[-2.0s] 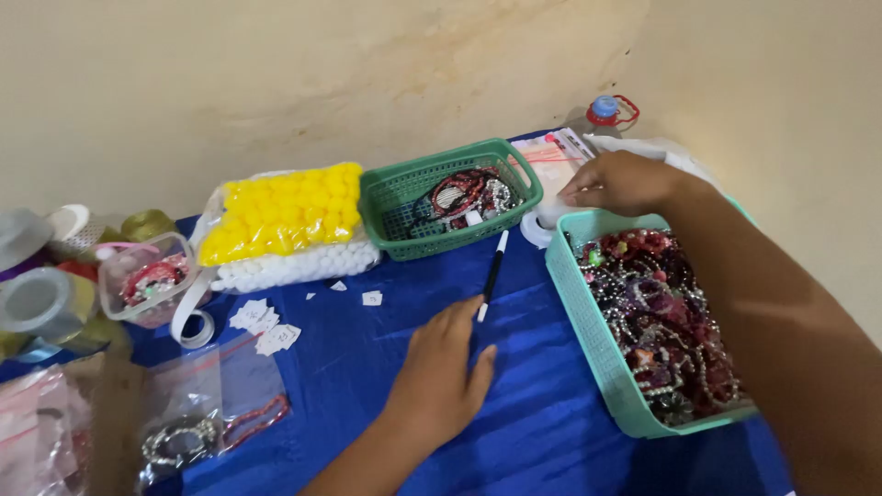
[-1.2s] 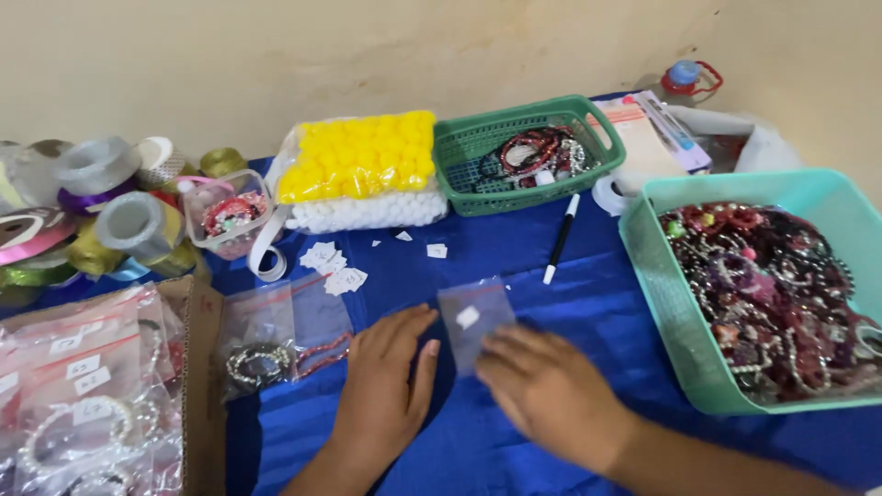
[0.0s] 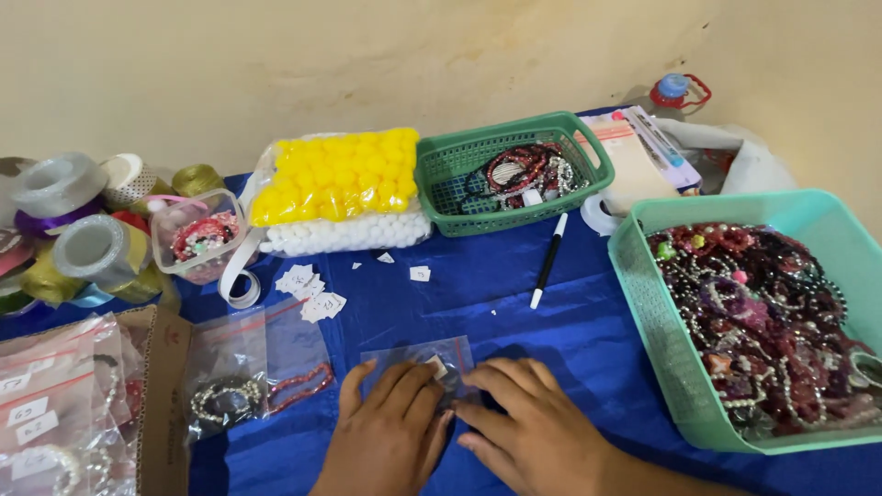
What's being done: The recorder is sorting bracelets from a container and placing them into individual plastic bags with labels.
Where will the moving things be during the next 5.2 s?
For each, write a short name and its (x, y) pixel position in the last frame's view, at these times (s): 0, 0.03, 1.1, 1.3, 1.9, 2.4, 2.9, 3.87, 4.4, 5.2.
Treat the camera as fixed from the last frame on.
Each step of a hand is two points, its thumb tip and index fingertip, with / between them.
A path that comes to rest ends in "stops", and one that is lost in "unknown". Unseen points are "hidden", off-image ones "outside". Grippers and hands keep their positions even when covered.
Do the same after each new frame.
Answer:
clear zip bag with white label: (425, 369) (426, 369) (402, 367) stops
red beaded bracelet: hidden hidden hidden hidden hidden hidden hidden (780, 296) (666, 311) (443, 372)
left hand: (443, 421)/(437, 385) (443, 420)/(437, 385) (544, 441)/(551, 413) (666, 399)/(678, 365) (704, 305)/(705, 308) (689, 312)/(693, 315) (686, 280)/(694, 279) (702, 334)/(699, 337) (619, 345)/(608, 346) (374, 373)/(376, 391)
right hand: (467, 448)/(457, 406) (467, 444)/(458, 403) (788, 304)/(781, 285) (748, 336)/(745, 327) (819, 288)/(817, 268) (769, 324)/(782, 322) (798, 303)/(810, 294) (837, 309)/(825, 293) (756, 291)/(737, 270) (513, 345)/(505, 336)

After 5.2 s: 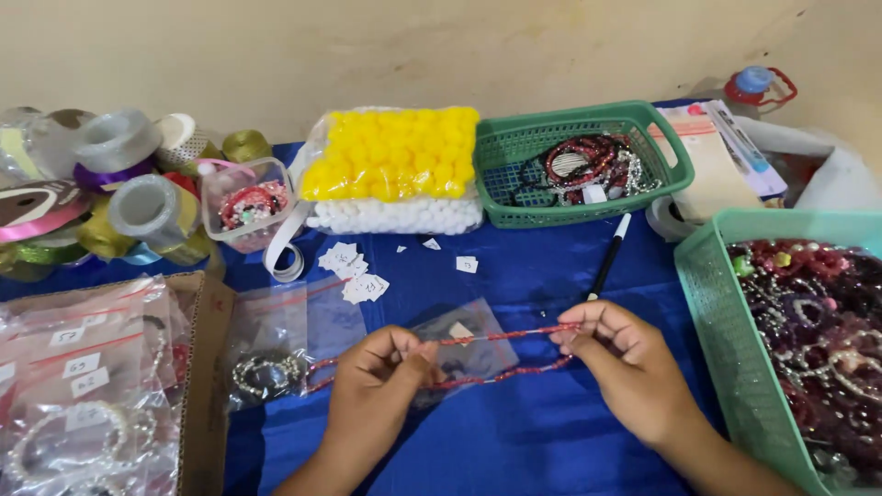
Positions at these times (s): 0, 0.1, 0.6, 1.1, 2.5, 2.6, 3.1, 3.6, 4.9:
clear zip bag with white label: (462, 344) (462, 344) (462, 344) (462, 344) (462, 344) (462, 344) (462, 344) (462, 344) (479, 381)
red beaded bracelet: (496, 355) (489, 360) (503, 401) (501, 396) (498, 392) (500, 399) (492, 393) (508, 387) (546, 348)
left hand: (428, 349)/(428, 366) (417, 340)/(420, 362) (489, 395)/(504, 398) (476, 392)/(495, 405) (503, 405)/(511, 385) (511, 428)/(512, 393) (496, 402)/(500, 395) (498, 399)/(477, 363) (475, 383)/(457, 337)
right hand: (569, 336)/(561, 326) (561, 347)/(556, 341) (521, 417)/(510, 390) (515, 409)/(503, 376) (520, 405)/(525, 366) (524, 403)/(528, 361) (508, 425)/(497, 394) (526, 389)/(518, 377) (520, 391)/(509, 360)

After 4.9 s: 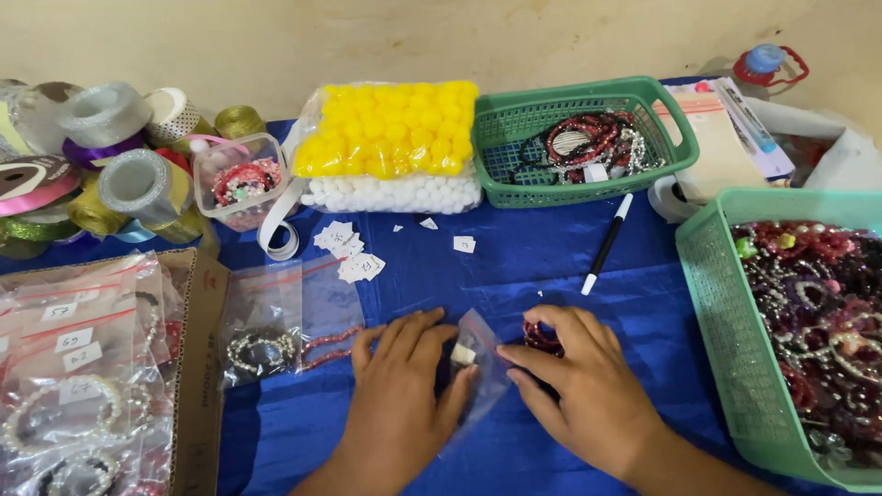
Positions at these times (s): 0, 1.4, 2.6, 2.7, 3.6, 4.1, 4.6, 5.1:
clear zip bag with white label: (475, 372) (505, 413) (458, 340) (461, 336) (463, 346) (474, 355) (493, 384) (473, 395)
left hand: (470, 374)/(451, 328) (486, 388)/(485, 373) (491, 386)/(490, 369) (490, 385)/(489, 368) (489, 393)/(483, 392) (482, 401)/(462, 391) (464, 384)/(470, 339) (457, 350)/(462, 349)
right hand: (515, 382)/(504, 351) (522, 382)/(521, 367) (508, 391)/(506, 378) (506, 391)/(504, 380) (506, 404)/(506, 393) (512, 392)/(524, 388) (520, 386)/(519, 386) (520, 380)/(512, 373)

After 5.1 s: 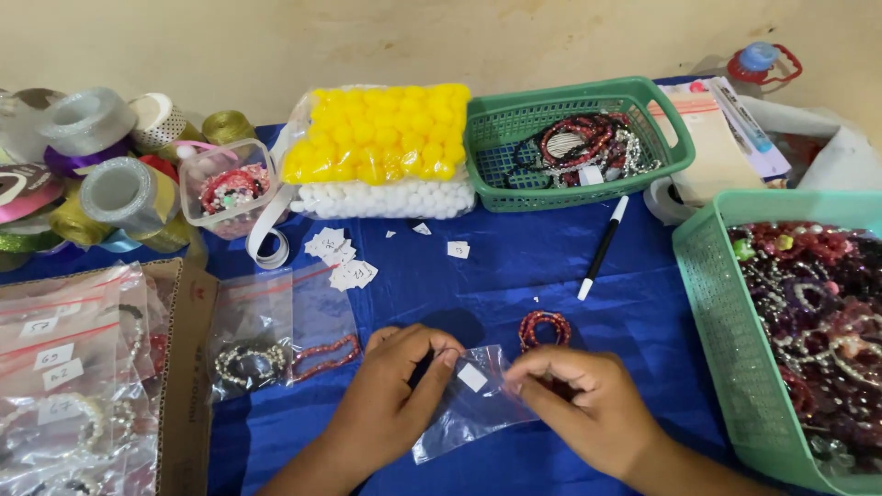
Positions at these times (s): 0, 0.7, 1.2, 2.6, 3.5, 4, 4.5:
clear zip bag with white label: (471, 404) (461, 421) (486, 416) (469, 390) (462, 395) stops
red beaded bracelet: (544, 332) (544, 332) (544, 332) (516, 372) (499, 375) (490, 385) (486, 395)
left hand: (454, 358)/(460, 356) (457, 382)/(458, 373) (504, 466)/(495, 364) (487, 440)/(471, 333) (477, 444)/(466, 337) stops
right hand: (519, 386)/(511, 379) (501, 438)/(485, 389) (505, 432)/(498, 380) (522, 409)/(506, 342) (512, 406)/(492, 350) (511, 416)/(499, 355) (510, 423)/(501, 389)

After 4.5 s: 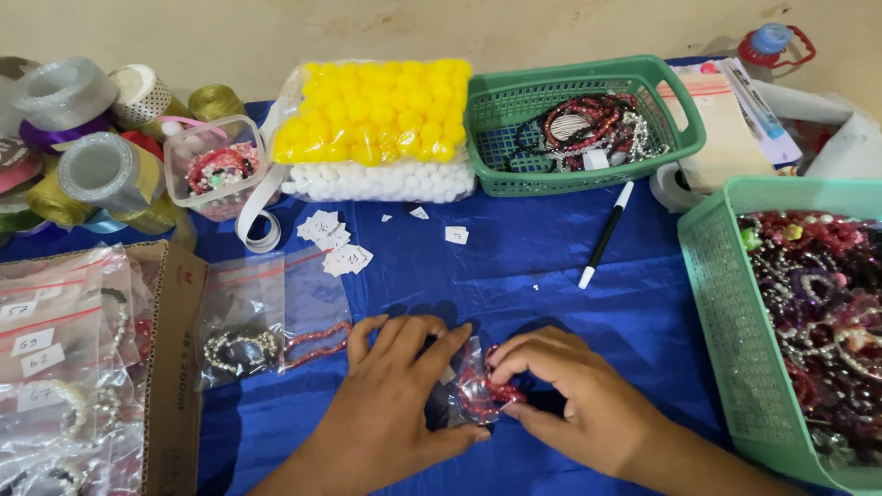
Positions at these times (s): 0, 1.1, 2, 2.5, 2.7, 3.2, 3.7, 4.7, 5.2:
clear zip bag with white label: (464, 389) (468, 385) (476, 385) (478, 384) (478, 386) (480, 392) (465, 404) (497, 405) (495, 407)
red beaded bracelet: (487, 387) (484, 371) (486, 372) (481, 377) (479, 380) (474, 394) (457, 386) (495, 416) (495, 431)
left hand: (481, 439)/(466, 327) (484, 437)/(460, 327) (493, 433)/(462, 328) (498, 430)/(464, 328) (500, 435)/(467, 330) (503, 438)/(468, 329) (475, 383)/(455, 324) (470, 382)/(474, 362) (474, 410)/(470, 365)
right hand: (510, 415)/(502, 381) (506, 388)/(508, 359) (515, 380)/(498, 357) (506, 377)/(494, 360) (511, 377)/(497, 353) (503, 385)/(489, 336) (509, 379)/(499, 322) (503, 366)/(495, 342) (518, 394)/(495, 351)

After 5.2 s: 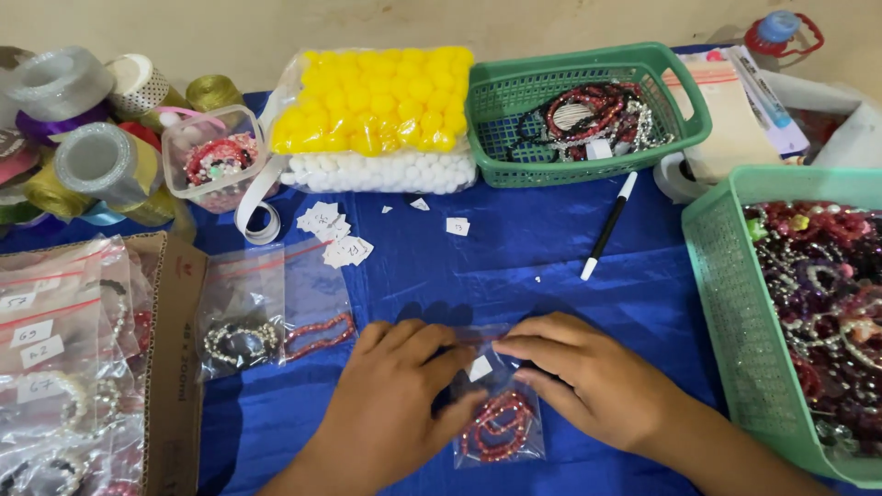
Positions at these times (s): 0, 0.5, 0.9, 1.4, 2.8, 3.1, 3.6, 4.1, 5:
clear zip bag with white label: (498, 400) (488, 394) (489, 393) (492, 410) (484, 412) stops
red beaded bracelet: (498, 424) (489, 417) (492, 431) (496, 436) (489, 454) stops
left hand: (477, 403)/(472, 358) (470, 393)/(469, 370) (474, 414)/(471, 363) (454, 404)/(460, 360) (448, 427)/(447, 358) (449, 427)/(441, 359) (452, 429)/(444, 364) (455, 421)/(446, 360) (431, 406)/(433, 365)
right hand: (521, 387)/(498, 344) (506, 383)/(491, 357) (508, 405)/(485, 359) (494, 390)/(476, 341) (499, 424)/(476, 356) (494, 424)/(471, 355) (486, 424)/(464, 361) (482, 428)/(468, 361) (522, 383)/(511, 351)

